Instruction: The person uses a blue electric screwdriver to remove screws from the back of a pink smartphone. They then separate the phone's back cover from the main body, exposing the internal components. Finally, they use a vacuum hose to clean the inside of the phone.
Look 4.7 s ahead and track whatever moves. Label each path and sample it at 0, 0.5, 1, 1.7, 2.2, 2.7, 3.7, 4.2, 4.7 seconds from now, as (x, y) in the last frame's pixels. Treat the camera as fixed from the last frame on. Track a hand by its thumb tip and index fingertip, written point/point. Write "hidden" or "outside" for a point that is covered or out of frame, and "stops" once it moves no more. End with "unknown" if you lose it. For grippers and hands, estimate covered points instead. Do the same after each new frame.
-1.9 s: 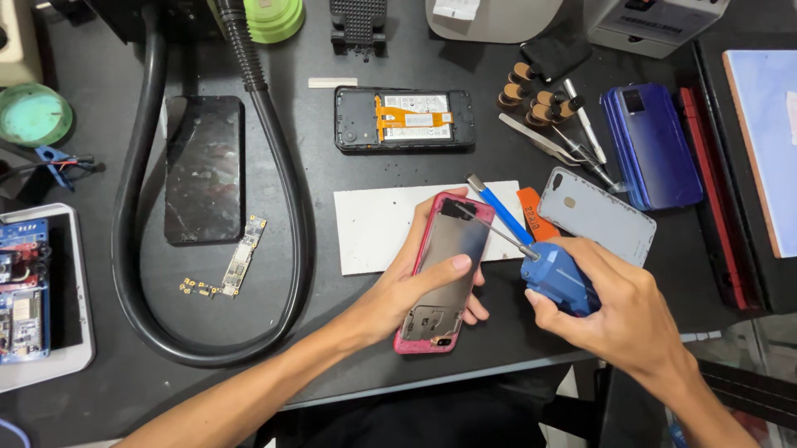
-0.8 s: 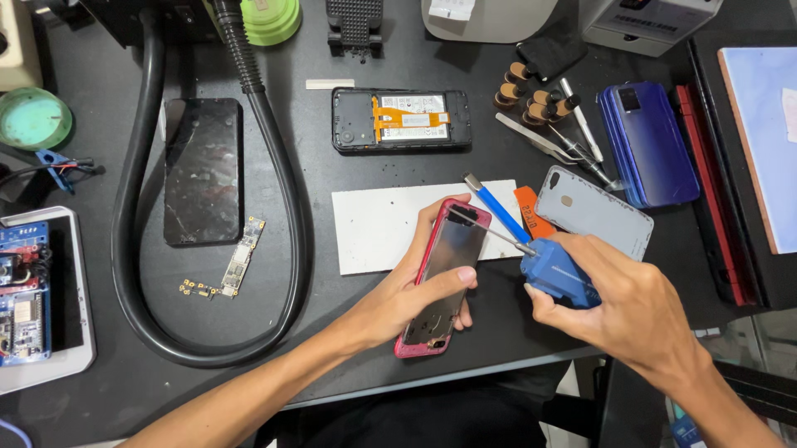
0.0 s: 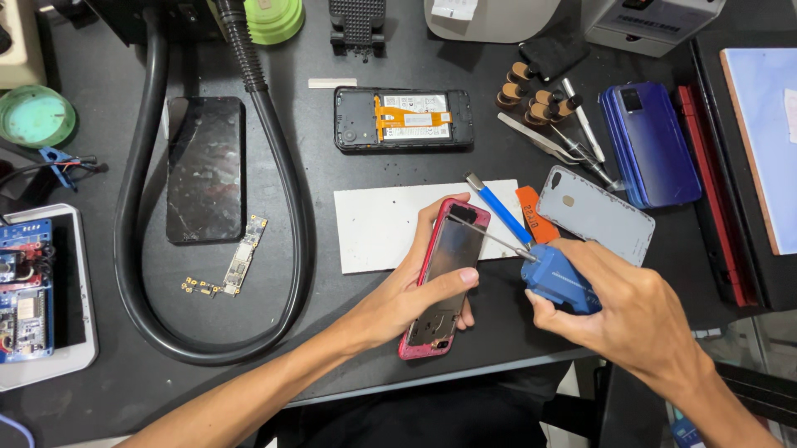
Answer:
pink smartphone: (445, 279) (383, 294) (347, 233) (322, 223) (313, 243) (264, 258) (232, 247) (223, 255) (230, 259)
blue electric screwdriver: (560, 280) (506, 293) (466, 234) (446, 225) (443, 240) (394, 257) (360, 267) (365, 301) (360, 300)
left hand: (473, 277)/(461, 198) (405, 288)/(412, 211) (362, 223)/(374, 157) (333, 212)/(352, 145) (327, 240)/(333, 156) (278, 246)/(289, 171) (246, 228)/(255, 158) (235, 239)/(246, 167) (250, 259)/(249, 169)
right hand: (533, 301)/(552, 250) (481, 313)/(502, 261) (442, 255)/(461, 206) (420, 246)/(441, 195) (420, 261)/(439, 210) (371, 280)/(393, 228) (334, 288)/(359, 231) (348, 324)/(365, 265) (342, 320)/(364, 267)

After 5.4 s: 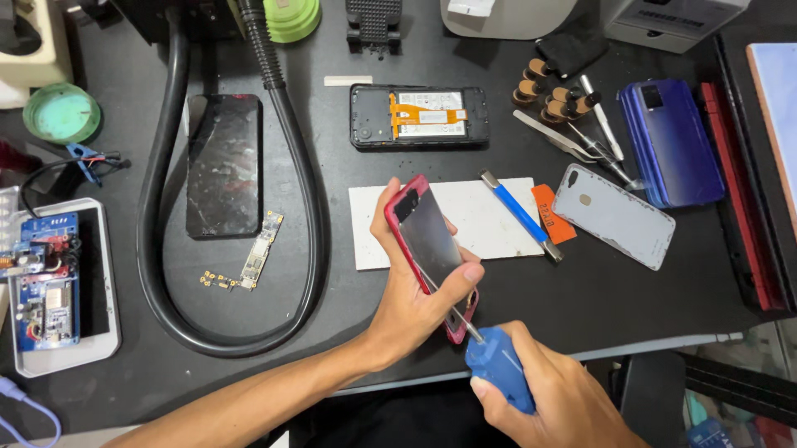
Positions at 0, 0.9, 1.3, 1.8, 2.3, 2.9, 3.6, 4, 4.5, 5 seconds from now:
pink smartphone: (431, 255) (428, 253) (436, 257) (432, 265) (433, 263) (427, 260) (445, 275) (475, 312) (522, 338) (522, 338)
blue electric screwdriver: (501, 367) (483, 345) (495, 335) (489, 345) (495, 350) (487, 344) (530, 312) (547, 315) (565, 326) (569, 322)
left hand: (474, 269)/(390, 184) (468, 266)/(386, 186) (486, 284)/(398, 189) (473, 278)/(395, 194) (473, 273)/(400, 190) (471, 276)/(396, 188) (471, 270)/(438, 178) (501, 294)/(513, 230) (519, 214)/(520, 213) (516, 177)/(517, 183)
right hand: (475, 383)/(487, 346) (465, 364)/(480, 322) (477, 356)/(494, 317) (466, 366)/(484, 324) (465, 368)/(485, 327) (468, 369)/(483, 323) (508, 309)/(499, 273) (569, 295)/(503, 291) (581, 307)/(511, 303) (574, 296)/(516, 299)

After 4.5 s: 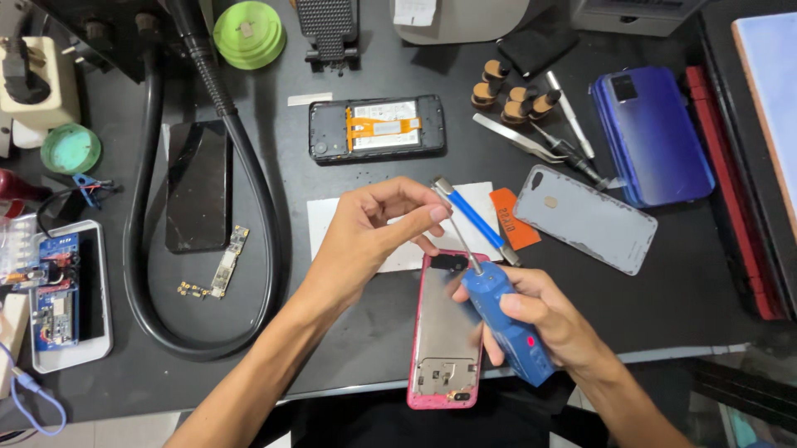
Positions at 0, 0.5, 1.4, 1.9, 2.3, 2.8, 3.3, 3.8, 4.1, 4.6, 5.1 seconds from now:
pink smartphone: (447, 330) (447, 330) (447, 330) (447, 330) (425, 270) (348, 209) (347, 218) (361, 220) (363, 220) (349, 213) (333, 210)
blue electric screwdriver: (506, 320) (510, 316) (514, 322) (521, 319) (515, 283) (473, 301) (464, 298) (464, 312) (465, 313) (460, 328) (438, 331)
left hand: (437, 213)/(445, 212) (431, 179)/(439, 184) (387, 155)/(379, 160) (364, 193)/(390, 180) (409, 206)/(484, 237) (314, 169)/(385, 156) (320, 176)/(379, 144) (338, 186)/(375, 150) (338, 181)/(401, 184) (322, 176)/(371, 150) (305, 177)/(376, 204)
right hand: (511, 300)/(463, 298) (508, 290)/(467, 294) (515, 299)/(472, 300) (530, 288)/(483, 291) (527, 248)/(480, 243) (445, 320)/(460, 268) (436, 315)/(456, 265) (435, 329)/(456, 268) (434, 333)/(458, 285) (425, 347)/(448, 295) (413, 349)/(430, 299)

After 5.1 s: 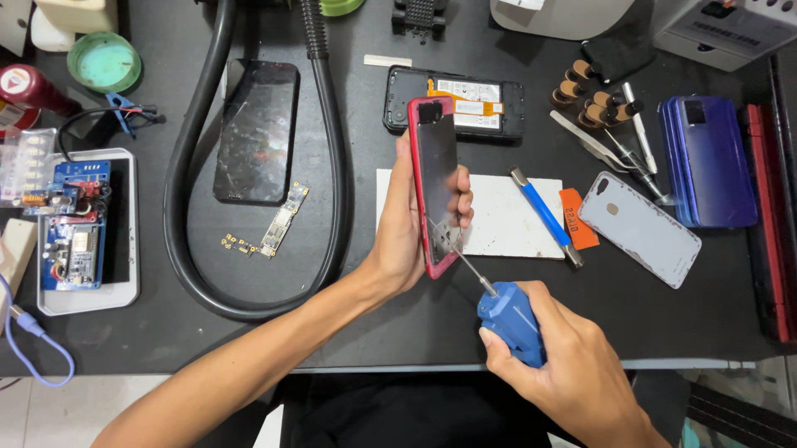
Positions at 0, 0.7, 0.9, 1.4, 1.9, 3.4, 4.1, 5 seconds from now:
pink smartphone: (436, 187) (430, 185) (437, 192) (444, 197) (458, 211) (461, 213) (459, 216) (454, 213)
blue electric screwdriver: (512, 322) (490, 331) (487, 318) (494, 323) (505, 309) (550, 321) (545, 327) (541, 326)
left hand: (398, 147)/(462, 187) (389, 145)/(458, 185) (398, 151)/(467, 194) (405, 152)/(474, 200) (418, 166)/(478, 195) (451, 168)/(497, 191) (447, 173)/(494, 197) (442, 166)/(484, 198)
right hand: (484, 337)/(502, 289) (465, 341)/(475, 308) (466, 327)/(481, 306) (470, 332)/(483, 305) (480, 317)/(500, 299) (523, 337)/(542, 289) (521, 344)/(538, 297) (516, 343)/(537, 294)

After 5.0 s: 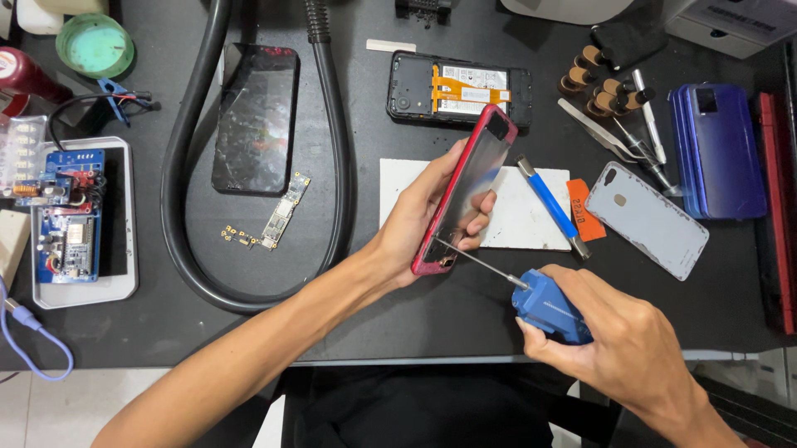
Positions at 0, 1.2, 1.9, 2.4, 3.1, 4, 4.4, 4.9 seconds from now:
pink smartphone: (464, 192) (464, 188) (460, 189) (458, 189) (456, 189) (453, 191) (478, 243) (499, 293)
blue electric screwdriver: (550, 306) (547, 314) (545, 312) (543, 312) (541, 311) (538, 305) (534, 310) (551, 320)
left hand: (452, 144)/(494, 177) (453, 140)/(495, 172) (444, 144)/(488, 174) (443, 143)/(485, 176) (440, 143)/(483, 177) (431, 136)/(493, 172) (469, 259)/(520, 223) (527, 234)/(528, 221)
right hand: (525, 323)/(546, 275) (521, 333)/(540, 280) (520, 329)/(540, 278) (518, 331)/(538, 280) (516, 331)/(536, 280) (517, 328)/(523, 276) (546, 314)/(493, 282) (568, 314)/(507, 295)

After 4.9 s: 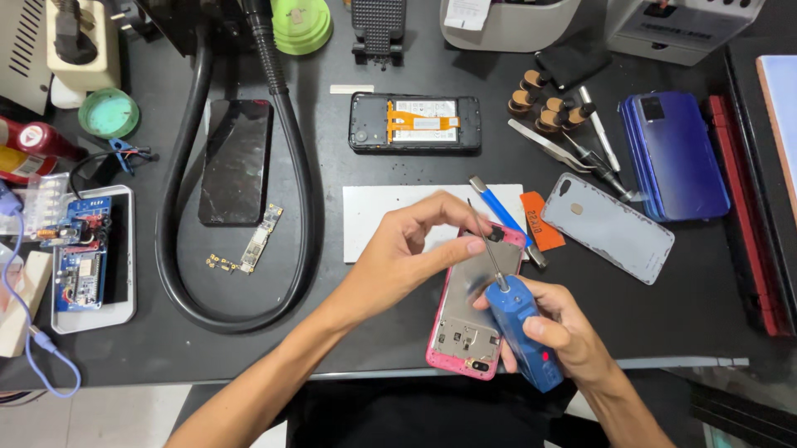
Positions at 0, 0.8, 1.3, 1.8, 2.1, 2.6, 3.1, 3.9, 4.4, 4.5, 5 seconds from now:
blue electric screwdriver: (523, 330) (530, 330) (533, 338) (535, 337) (534, 339) (532, 340) (529, 341) (531, 342) stops
left hand: (475, 245)/(479, 234) (473, 192)/(477, 193) (425, 146)/(427, 149) (404, 167)/(403, 161) (450, 217)/(455, 192) (464, 239)/(456, 219) (454, 247)/(440, 218) (444, 231)/(449, 215) (441, 232)/(435, 214) (445, 236)/(438, 216) (456, 263)/(454, 240)
right hand: (532, 322)/(484, 308) (536, 319)/(485, 306) (539, 330)/(487, 315) (542, 328)/(488, 313) (539, 330)/(486, 316) (533, 333)/(483, 320) (528, 337)/(482, 323) (530, 337)/(486, 323) (526, 336)/(484, 321) (527, 339)/(485, 323) (536, 341)/(489, 331)

